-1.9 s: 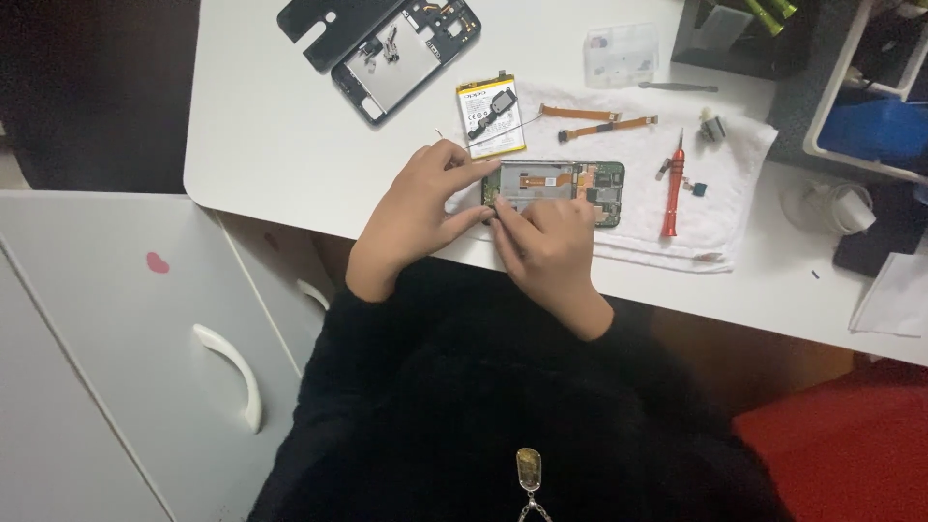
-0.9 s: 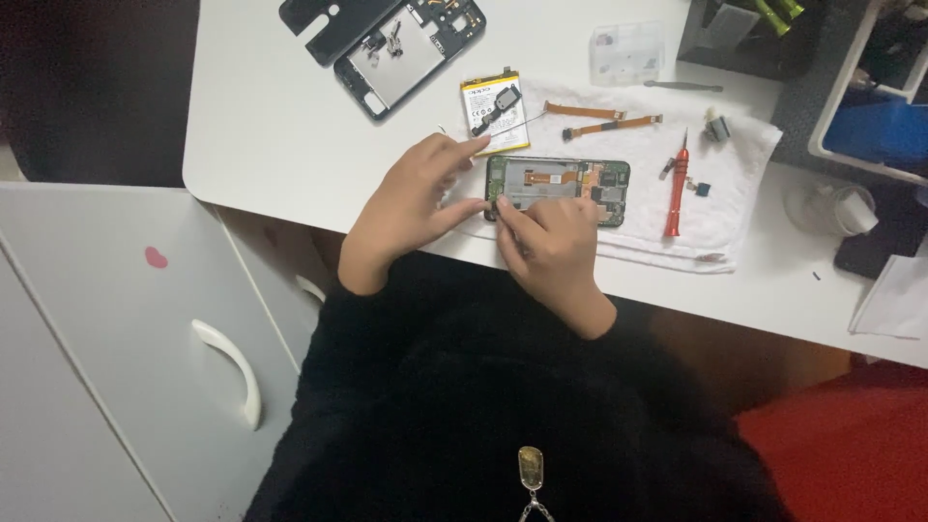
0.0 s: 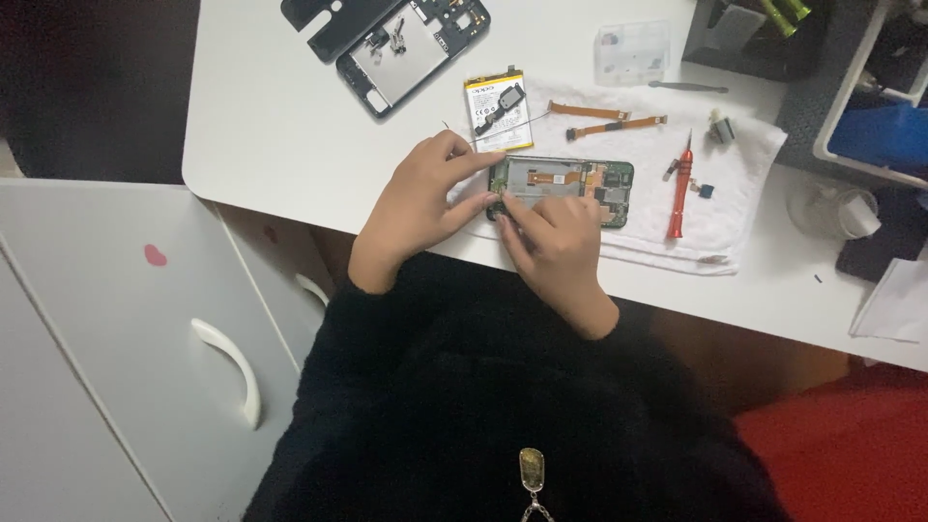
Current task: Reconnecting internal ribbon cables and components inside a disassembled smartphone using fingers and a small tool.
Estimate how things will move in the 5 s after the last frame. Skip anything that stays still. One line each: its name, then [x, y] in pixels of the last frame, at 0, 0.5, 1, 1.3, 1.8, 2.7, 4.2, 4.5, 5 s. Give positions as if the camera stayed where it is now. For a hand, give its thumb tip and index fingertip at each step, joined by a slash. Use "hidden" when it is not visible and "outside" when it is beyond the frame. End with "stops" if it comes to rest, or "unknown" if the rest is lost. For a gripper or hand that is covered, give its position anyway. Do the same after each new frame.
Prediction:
open smartphone chassis: [560, 191] [560, 191] [560, 192] [560, 192] [561, 191] [561, 191] [559, 191] [578, 182] [590, 175]
small green circuit board: [499, 184] [495, 189] [497, 195] [549, 193] [628, 190] [729, 173] [735, 172] [731, 173] [743, 168]
left hand: [495, 194]/[501, 158] [493, 187]/[496, 164] [487, 184]/[486, 174] [491, 201]/[490, 191] [483, 161]/[485, 150] [456, 133]/[458, 127] [522, 225]/[510, 154] [545, 224]/[522, 151] [559, 220]/[526, 154]
right hand: [502, 216]/[505, 201] [500, 219]/[503, 204] [509, 216]/[509, 212] [528, 219]/[524, 222] [649, 198]/[642, 210] [763, 185]/[758, 190] [749, 191]/[761, 161] [738, 188]/[736, 175] [741, 186]/[741, 182]

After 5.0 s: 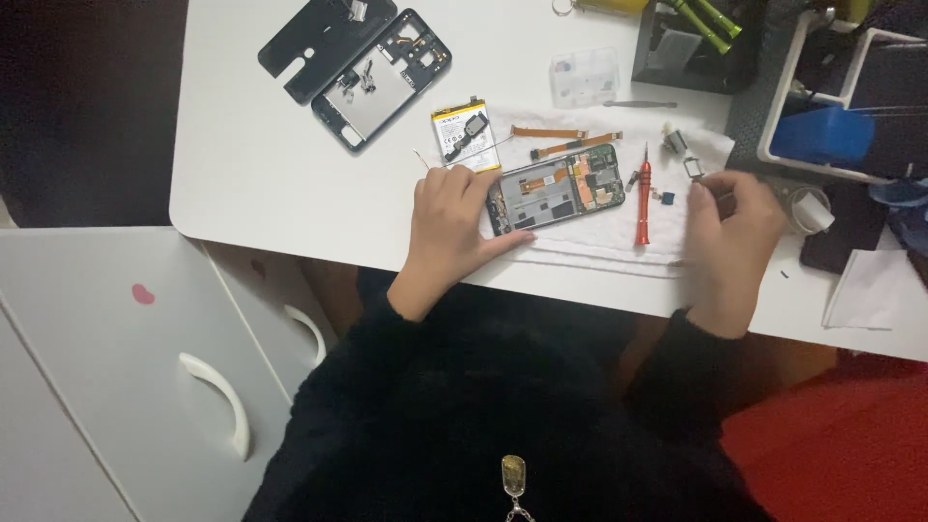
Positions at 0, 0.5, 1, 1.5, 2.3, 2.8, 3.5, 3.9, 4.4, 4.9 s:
small green circuit board: [697, 174] [704, 167] [596, 147] [593, 123] [496, 208] [581, 193] [697, 173] [699, 172] [696, 181] [696, 181]
black speaker module: [468, 135] [468, 135] [475, 137] [475, 130] [467, 134] [467, 134] [484, 126] [462, 126] [489, 204] [498, 216]
left hand: [531, 234]/[494, 174] [479, 173]/[460, 147] [464, 147]/[450, 144] [465, 142]/[451, 139] [497, 240]/[485, 181] [468, 191]/[459, 156] [484, 131]/[475, 130] [484, 132]/[463, 132] [514, 204]/[477, 182] [501, 189]/[500, 177]
right hand: [697, 191]/[697, 187] [704, 184]/[705, 178] [598, 168]/[613, 150] [596, 135]/[602, 117] [497, 216]/[499, 211] [558, 198]/[557, 194] [695, 189]/[697, 183] [696, 185]/[702, 178] [488, 240]/[497, 246] [501, 243]/[511, 252]

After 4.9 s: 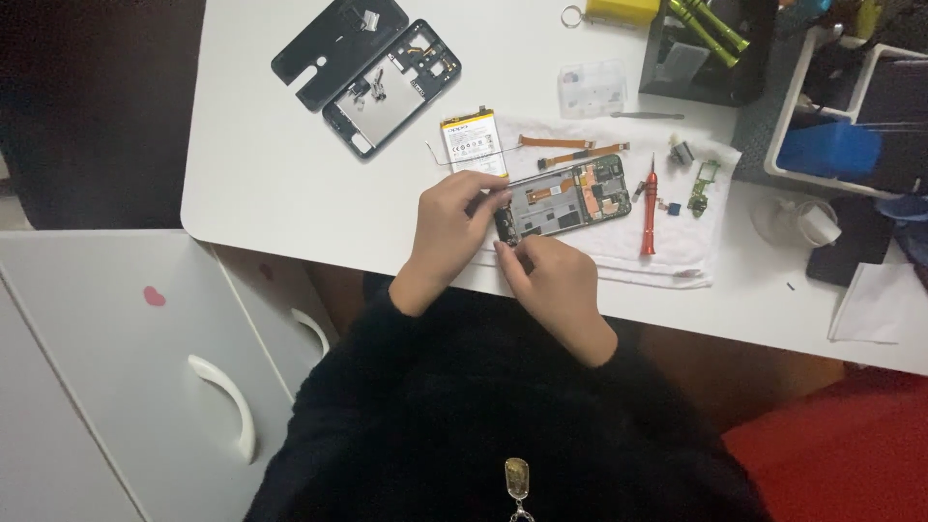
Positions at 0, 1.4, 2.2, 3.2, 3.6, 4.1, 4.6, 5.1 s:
black speaker module: [503, 220] [501, 220] [499, 216] [502, 215] [500, 214] [500, 214] [486, 192] [500, 218]
left hand: [506, 193]/[506, 181] [501, 199]/[508, 192] [499, 209]/[498, 184] [499, 206]/[497, 189] [501, 205]/[499, 181] [500, 205]/[499, 181] [491, 199]/[479, 177] [498, 218]/[502, 220]
right hand: [506, 247]/[516, 256] [505, 257]/[505, 250] [510, 255]/[509, 244] [502, 255]/[502, 250] [502, 254]/[504, 251] [507, 255]/[505, 238] stops

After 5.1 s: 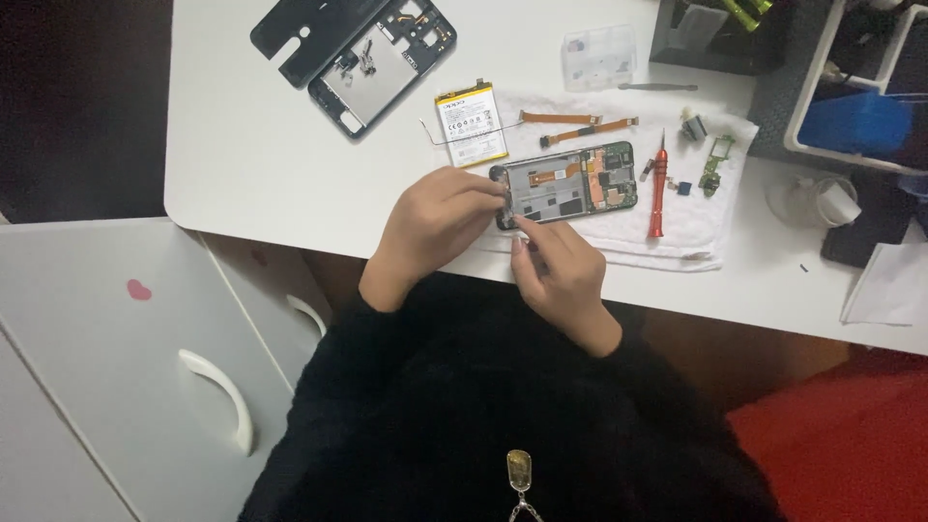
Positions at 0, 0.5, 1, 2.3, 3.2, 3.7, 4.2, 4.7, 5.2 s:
black speaker module: [502, 203] [446, 176] [476, 203] [448, 186] [447, 175] [447, 177] [436, 170] stops
small blue square component with flex cable: [682, 188] [682, 188] [682, 188] [682, 188] [689, 188] [702, 181] [704, 182] [610, 166] [605, 166]
left hand: [500, 203]/[503, 206] [430, 160]/[420, 145] [468, 188]/[468, 183] [454, 192]/[425, 175] [446, 176]/[425, 147] [456, 167]/[440, 150] [551, 223]/[566, 166] [558, 174]/[566, 158] [578, 158]/[581, 153]
right hand: [517, 239]/[514, 220] [530, 235]/[524, 220] [521, 234]/[521, 221] [739, 173]/[749, 170] [687, 190]/[695, 189] [706, 190]/[702, 186] [716, 179]/[711, 170] [615, 171]/[612, 154] [602, 170]/[605, 154]

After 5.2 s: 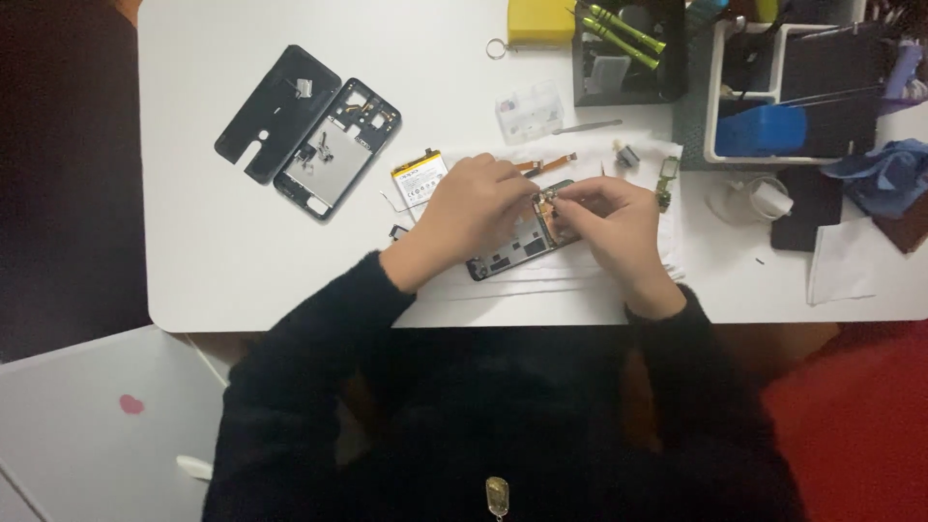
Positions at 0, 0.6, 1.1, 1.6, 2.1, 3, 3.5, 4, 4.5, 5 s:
left hand: [529, 200]/[531, 195] [507, 210]/[509, 194] [513, 206]/[509, 201] [520, 218]/[525, 209] [521, 222]/[517, 215] [520, 221]/[523, 209] [514, 221]/[518, 206] [515, 219]/[517, 208] [527, 222]/[523, 212] [527, 227]/[525, 221]
right hand: [553, 206]/[553, 192] [557, 217]/[553, 208] [559, 213]/[553, 208] [563, 211]/[549, 193] [562, 217]/[554, 208] [550, 216]/[548, 208] [548, 223]/[549, 217] [545, 221]/[545, 205] [548, 224]/[546, 205] [556, 224]/[556, 198]

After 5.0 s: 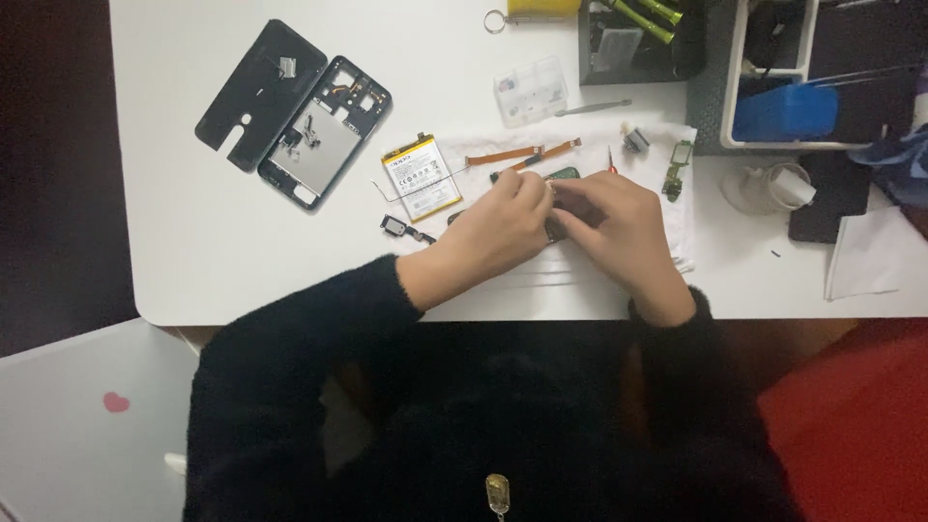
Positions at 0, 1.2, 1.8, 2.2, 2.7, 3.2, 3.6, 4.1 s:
left hand: [526, 213]/[523, 206] [524, 189]/[519, 188] [544, 249]/[551, 210] [530, 243]/[551, 197] [534, 238]/[545, 195] [449, 113]/[436, 109] [383, 61]/[379, 90] [390, 67]/[383, 97]
right hand: [555, 210]/[556, 182] [609, 189]/[606, 181] [611, 179]/[598, 170] [660, 157]/[651, 141] [765, 160]/[765, 150] [824, 232]/[821, 226] [643, 161]/[629, 130] [641, 142]/[629, 141]

